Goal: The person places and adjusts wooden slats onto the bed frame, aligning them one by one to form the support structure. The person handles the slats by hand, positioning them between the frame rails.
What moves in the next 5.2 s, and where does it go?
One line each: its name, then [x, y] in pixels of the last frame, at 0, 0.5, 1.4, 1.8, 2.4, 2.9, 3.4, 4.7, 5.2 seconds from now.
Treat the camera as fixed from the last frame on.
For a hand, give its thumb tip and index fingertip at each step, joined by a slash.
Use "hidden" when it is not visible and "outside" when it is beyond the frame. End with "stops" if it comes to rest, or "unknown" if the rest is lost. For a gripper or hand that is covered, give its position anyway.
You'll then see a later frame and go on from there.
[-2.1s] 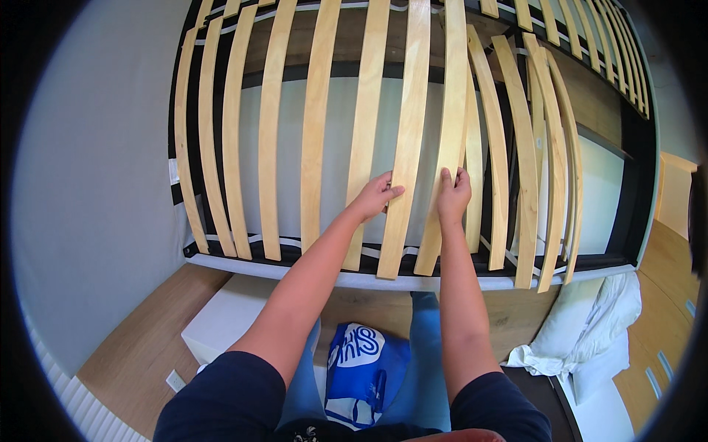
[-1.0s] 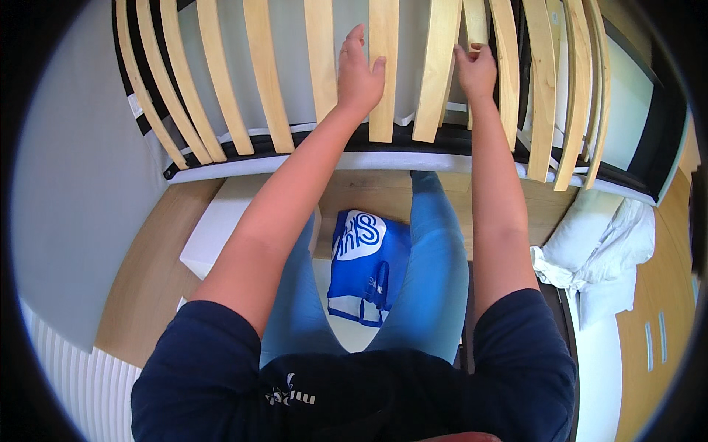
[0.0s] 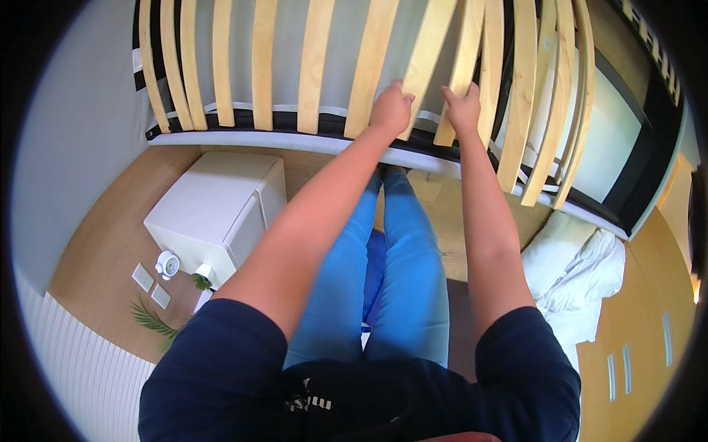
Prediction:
light wooden slat: [430, 42] [447, 37] [456, 26] [460, 25] outside outside outside [449, 40] [449, 40]
light wooden slat: [468, 46] [478, 42] [487, 43] [489, 41] [483, 25] [494, 27] [495, 22] [463, 15] [464, 25]
strapped bundle of wooden slats: [566, 88] [566, 88] [566, 88] [566, 88] [566, 88] [566, 88] [566, 88] [588, 65] [587, 71]
left hand: [415, 97]/[405, 85] [414, 115]/[408, 112] [420, 126]/[418, 119] [428, 127]/[425, 122] [436, 84]/[426, 71] [428, 78]/[426, 67] [425, 77]/[420, 66] [464, 82]/[442, 72] [465, 81]/[441, 70]
right hand: [444, 88]/[465, 85] [454, 91]/[471, 88] [459, 122]/[476, 117] [459, 123]/[475, 120] [453, 126]/[467, 122] [456, 125]/[464, 120] [453, 125]/[465, 121] [580, 98]/[584, 90] [581, 100]/[583, 94]

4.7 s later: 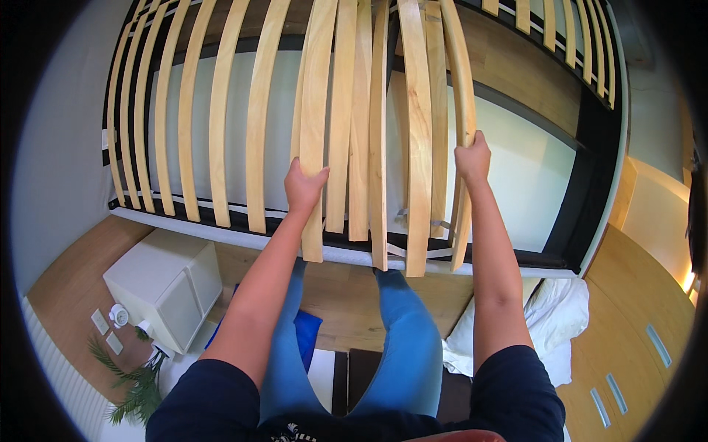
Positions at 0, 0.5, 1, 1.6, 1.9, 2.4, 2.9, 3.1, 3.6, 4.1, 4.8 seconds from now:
light wooden slat: [315, 105] [313, 116] [310, 151] [310, 152] [314, 153] [314, 165] [313, 165] [311, 164] [311, 146] [309, 136] [313, 117]
strapped bundle of wooden slats: [451, 110] [463, 118] [472, 154] [442, 163] [444, 163] [445, 161] [467, 166] [469, 168] [446, 152] [467, 161] [516, 174]
right hand: [462, 149]/[468, 139] [465, 151]/[470, 143] [474, 126]/[478, 123] [478, 157]/[473, 154] [438, 165]/[424, 170] [446, 146]/[428, 152] [458, 134]/[441, 142] [456, 140]/[446, 148] [437, 185]/[425, 173] [464, 223]/[454, 202] [490, 279]/[470, 249]

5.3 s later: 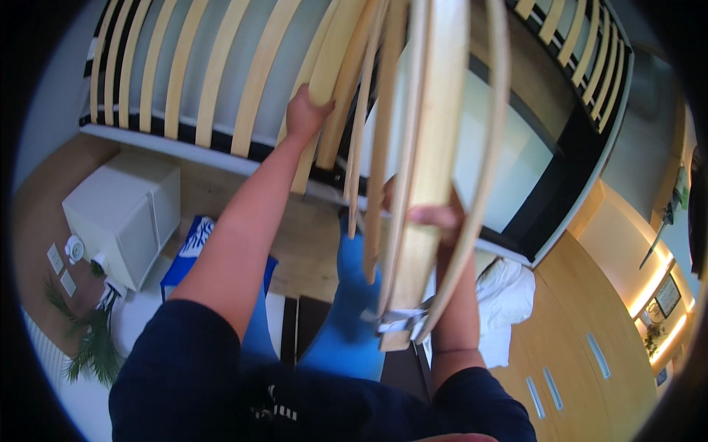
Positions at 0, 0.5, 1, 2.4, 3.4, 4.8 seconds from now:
light wooden slat: [329, 66] [322, 74] [375, 109] stops
light wooden slat: [350, 72] [350, 72] [351, 69] [346, 86] [362, 46] [413, 81]
strapped bundle of wooden slats: [437, 133] [461, 146] [490, 128] [472, 176] [478, 148] [532, 227]
left hand: [334, 103]/[317, 92] [336, 103]/[315, 90] [342, 127]/[327, 112] [337, 99]/[324, 99] [336, 117]/[326, 122] [348, 143]/[328, 125]
right hand: [414, 214]/[411, 164] [450, 223]/[430, 171] [448, 241]/[437, 195] [441, 237]/[440, 193] [418, 260]/[450, 215] [460, 291]/[479, 260]

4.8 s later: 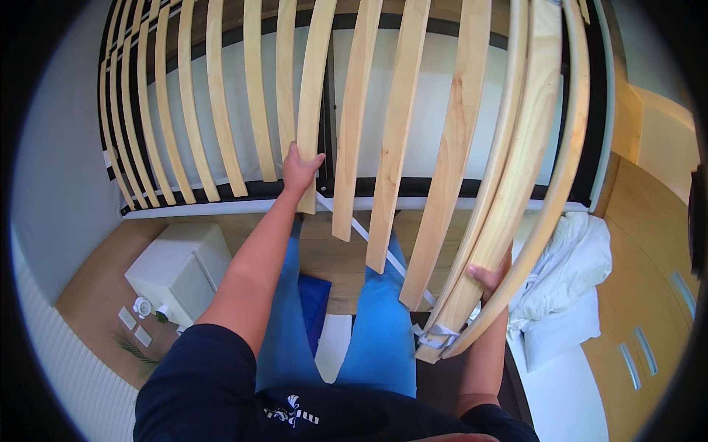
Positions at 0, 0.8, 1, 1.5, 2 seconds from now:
light wooden slat: [254, 77] [252, 113] [254, 119] [261, 122] [261, 122]
light wooden slat: [313, 77] [311, 125] stops
strapped bundle of wooden slats: [529, 160] [518, 178] [507, 179] [507, 175] [514, 145]
left hand: [324, 154]/[303, 146] [271, 154]/[250, 149] [272, 152]/[252, 151] [249, 168]/[222, 161] [281, 147]/[263, 136]
right hand: [468, 269]/[496, 225] [486, 247]/[488, 215] [482, 247]/[487, 214] [480, 249]/[488, 213] [472, 262]/[493, 220]

